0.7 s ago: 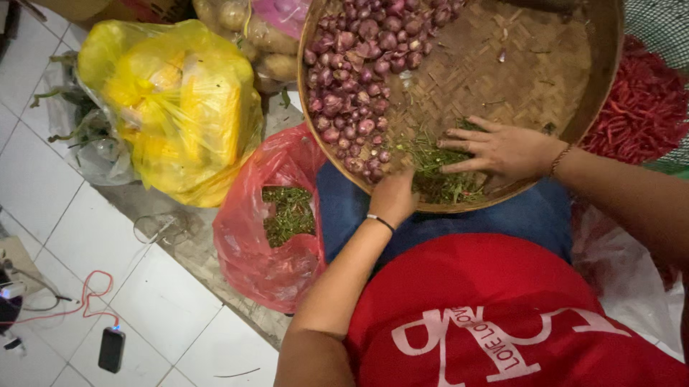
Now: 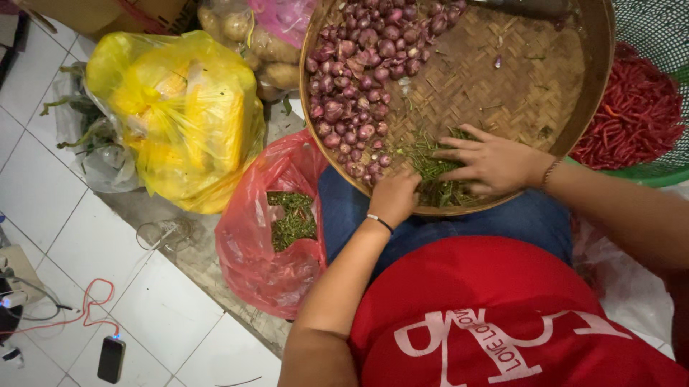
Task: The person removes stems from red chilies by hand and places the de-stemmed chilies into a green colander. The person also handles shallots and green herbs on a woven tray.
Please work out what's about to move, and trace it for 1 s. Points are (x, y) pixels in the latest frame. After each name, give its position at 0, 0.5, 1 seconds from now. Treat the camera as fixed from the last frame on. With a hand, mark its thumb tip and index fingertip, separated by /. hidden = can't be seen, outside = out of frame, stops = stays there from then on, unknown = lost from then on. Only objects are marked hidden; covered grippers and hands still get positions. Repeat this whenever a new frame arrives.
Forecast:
left hand: (413, 192)/(416, 185) (409, 188)/(411, 173) (417, 186)/(409, 164)
right hand: (465, 190)/(432, 178) (451, 187)/(435, 174) (477, 205)/(426, 193)

